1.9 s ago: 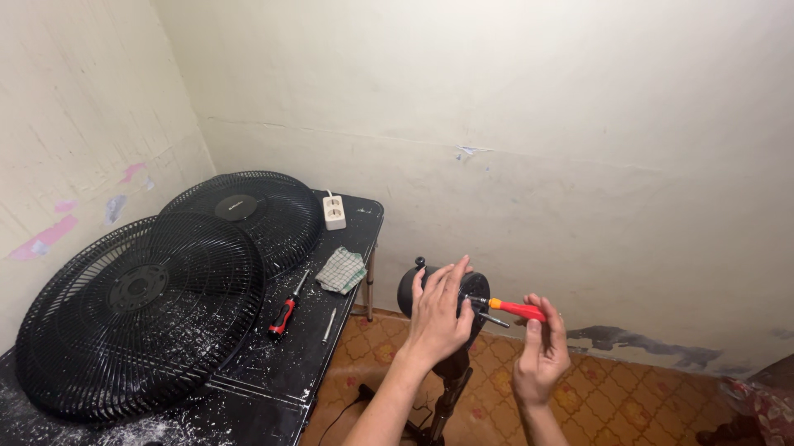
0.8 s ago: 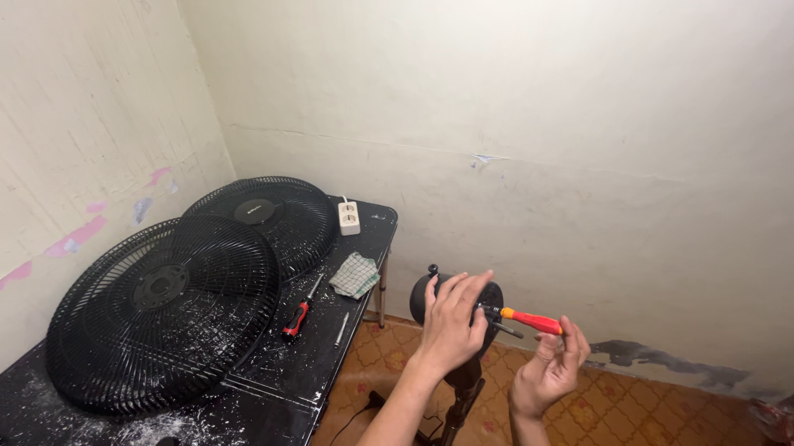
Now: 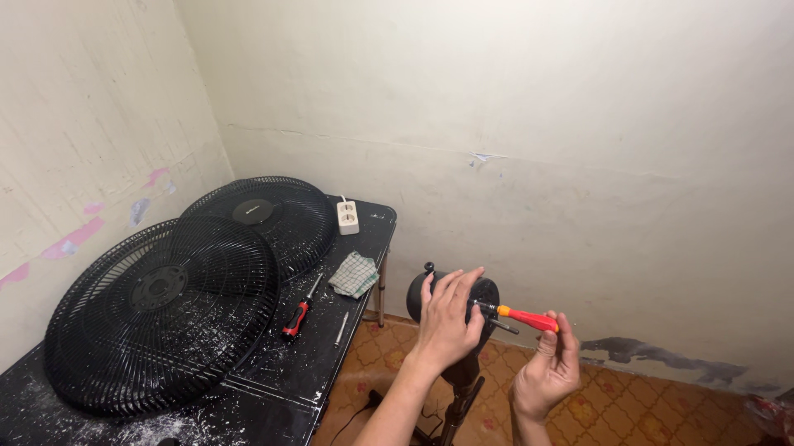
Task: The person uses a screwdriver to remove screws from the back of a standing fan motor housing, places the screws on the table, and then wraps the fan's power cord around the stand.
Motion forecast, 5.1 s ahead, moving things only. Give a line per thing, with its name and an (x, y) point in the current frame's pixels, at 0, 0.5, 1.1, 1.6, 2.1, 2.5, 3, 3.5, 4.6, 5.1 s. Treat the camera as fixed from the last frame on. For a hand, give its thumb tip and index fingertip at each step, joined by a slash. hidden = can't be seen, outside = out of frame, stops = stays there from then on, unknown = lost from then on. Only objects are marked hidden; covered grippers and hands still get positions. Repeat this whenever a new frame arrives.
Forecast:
red and yellow screwdriver: (520, 315) (518, 315) (519, 315) (519, 317) (518, 314) (507, 311) (508, 311) (502, 308) (496, 319) (498, 310)
left hand: (475, 309)/(478, 269) (476, 309)/(478, 269) (475, 311)/(485, 294) (477, 311)/(487, 294) (476, 312)/(482, 273) (476, 311)/(480, 272) (477, 309)/(480, 270) (475, 308)/(479, 271) (471, 313)/(475, 280) (473, 308)/(475, 274)
right hand: (549, 330)/(560, 314) (546, 326)/(554, 318) (552, 329)/(551, 310) (539, 313)/(535, 327) (522, 323)/(532, 317) (539, 327)/(522, 302) (516, 311)/(517, 331) (527, 321)/(512, 307) (514, 336)/(505, 320) (504, 306)/(519, 315)

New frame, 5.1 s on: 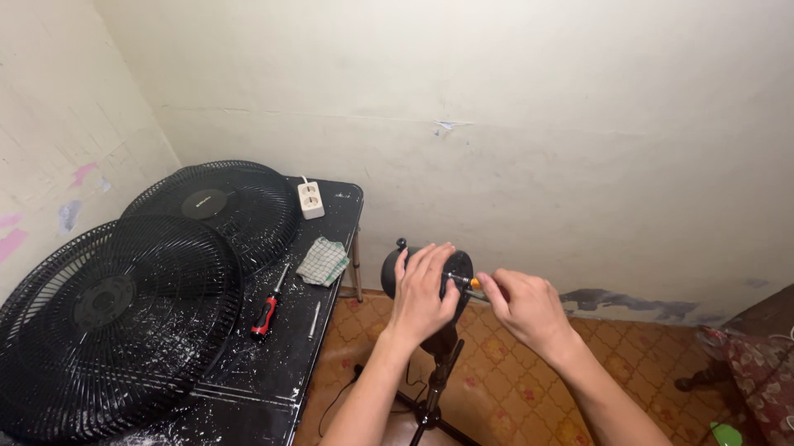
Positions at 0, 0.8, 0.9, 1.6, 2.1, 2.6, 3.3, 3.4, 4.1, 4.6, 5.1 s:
red and yellow screwdriver: (475, 282) (484, 270) (480, 269) (495, 270) (493, 272) (498, 270) (494, 277) (493, 276) (490, 280) (493, 285) (510, 280)
left hand: (449, 282)/(449, 247) (455, 274)/(458, 243) (454, 275)/(462, 246) (455, 274)/(457, 245) (455, 272)/(456, 245) (454, 276)/(460, 250) (446, 273)/(455, 261) (442, 275)/(452, 264) (441, 280)/(450, 270) (442, 273)/(444, 267) (464, 269)/(461, 266)
right hand: (480, 278)/(496, 285) (497, 277)/(500, 267) (494, 275)/(500, 266) (517, 253)/(523, 245) (529, 263)/(522, 265) (529, 277)/(530, 263) (519, 287)/(522, 272) (520, 291)/(524, 272) (510, 293)/(522, 269) (509, 297)/(518, 278) (533, 290)/(538, 276)

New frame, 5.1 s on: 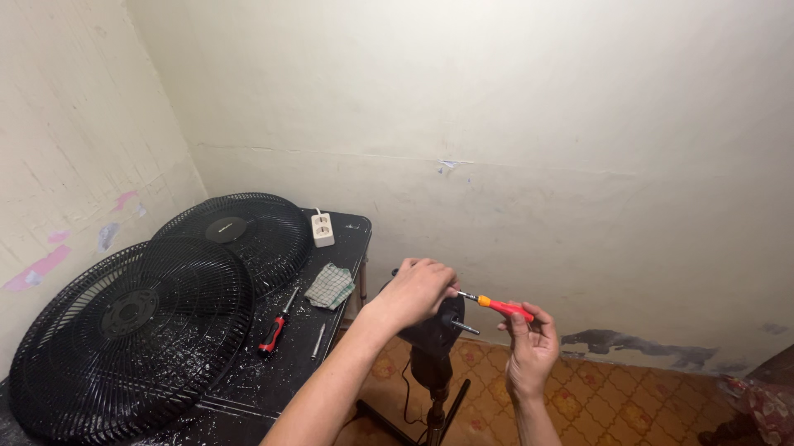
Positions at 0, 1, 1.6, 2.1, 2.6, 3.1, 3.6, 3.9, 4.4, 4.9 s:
red and yellow screwdriver: (498, 306) (478, 336) (436, 340) (431, 368) (419, 367) (360, 367) (272, 381) (259, 408) (264, 415) hidden
small silver screw: hidden hidden hidden (398, 374) (385, 375) (315, 386) outside outside outside outside
left hand: (451, 292)/(449, 290) (424, 305)/(429, 299) (407, 326)/(406, 321) (342, 334)/(396, 297) (329, 338)/(382, 302) (252, 368)/(306, 315) outside/(148, 396) outside/(113, 437) outside outside
right hand: (519, 315)/(524, 303) (455, 336)/(460, 319) (418, 336)/(424, 324) (406, 375)/(414, 365) (396, 378)/(397, 366) (345, 378)/(336, 371) (263, 392)/(260, 375) (252, 414)/(252, 403) (251, 427)/(255, 405) outside/(209, 437)

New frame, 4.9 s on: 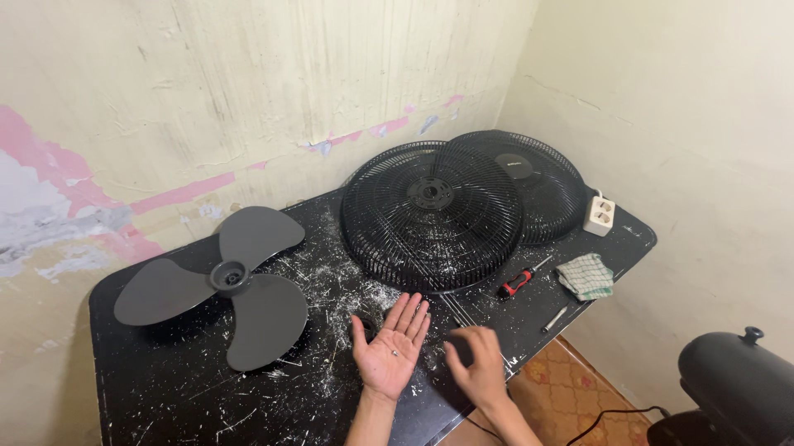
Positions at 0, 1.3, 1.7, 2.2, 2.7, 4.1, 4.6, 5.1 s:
left hand: (349, 314)/(408, 294) (326, 316)/(377, 284) (322, 309)/(333, 295) (332, 308)/(339, 303) stops
right hand: (447, 345)/(455, 331) (438, 334)/(443, 328) (426, 328)/(431, 324) (424, 329)/(423, 319) (419, 328)/(420, 318) (419, 331)/(426, 309) (468, 345)/(475, 331) (472, 343)/(478, 336)

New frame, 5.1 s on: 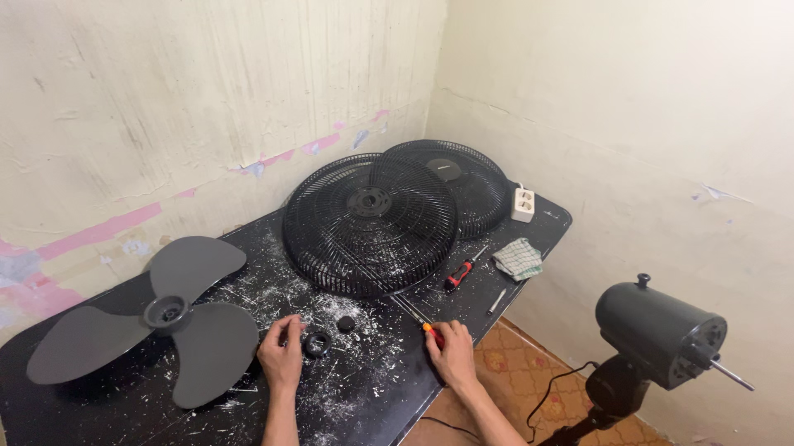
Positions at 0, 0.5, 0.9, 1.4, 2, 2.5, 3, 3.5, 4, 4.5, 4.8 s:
red and yellow screwdriver: (433, 333) (484, 326) (536, 347) (525, 306) (486, 288) (492, 286) (508, 293) stops
black standing fan with bare motor housing: (650, 349) (650, 349) (650, 349) (650, 349) (650, 349) (643, 349) (629, 350) (688, 368) (695, 373) (692, 369) (723, 372)
left hand: (292, 322)/(297, 317) (334, 319)/(335, 315) (522, 362)/(518, 338) (520, 323)/(512, 309) (483, 297)/(475, 288) (488, 293)/(481, 278) (654, 404)/(619, 362) (663, 414)/(665, 384) (661, 412)/(660, 368) (682, 337)/(683, 298) (773, 334)/(778, 325)
right hand: (428, 334)/(433, 325) (485, 324)/(487, 321) (537, 347)/(545, 350) (623, 396)/(623, 395) (661, 390)/(725, 358) (643, 387)/(717, 355) (646, 382)/(667, 338) (667, 390)/(727, 374) (679, 395)/(697, 378) (653, 383)/(662, 373) (649, 382)/(655, 375)

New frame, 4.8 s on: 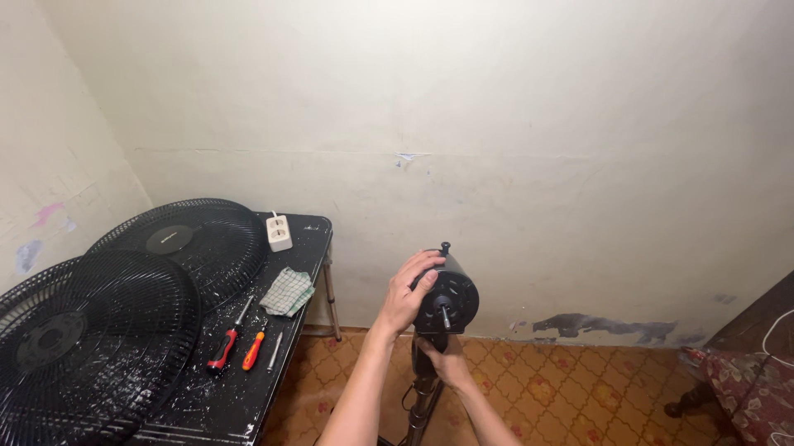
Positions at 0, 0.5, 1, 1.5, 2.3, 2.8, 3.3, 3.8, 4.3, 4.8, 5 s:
black standing fan with bare motor housing: (442, 310) (444, 308) (447, 308) (448, 311) (448, 307) (436, 298) (436, 298) (430, 298) (466, 316) (473, 327) (463, 320)
thin silver tester screwdriver: (274, 351) (274, 351) (274, 351) (274, 351) (364, 311) (462, 360) (512, 351) (529, 353) (536, 347) (529, 339) (513, 323)
left hand: (435, 272)/(442, 260) (434, 268)/(443, 259) (387, 312)/(389, 299) (276, 355)/(265, 360) (373, 327)/(365, 324) (466, 361)/(453, 356) (427, 330)/(413, 313) (444, 333)/(409, 312) (450, 367)/(451, 335) (464, 374)/(462, 343) (461, 360)/(443, 333)
right hand: (421, 341)/(425, 330) (422, 340)/(427, 328) (428, 343)/(436, 326) (425, 342)/(435, 327) (433, 350)/(444, 328) (477, 388)/(473, 358) (517, 369)/(505, 353) (533, 373)/(521, 359) (542, 363)/(529, 355) (513, 344)/(520, 342) (501, 331)/(511, 327)

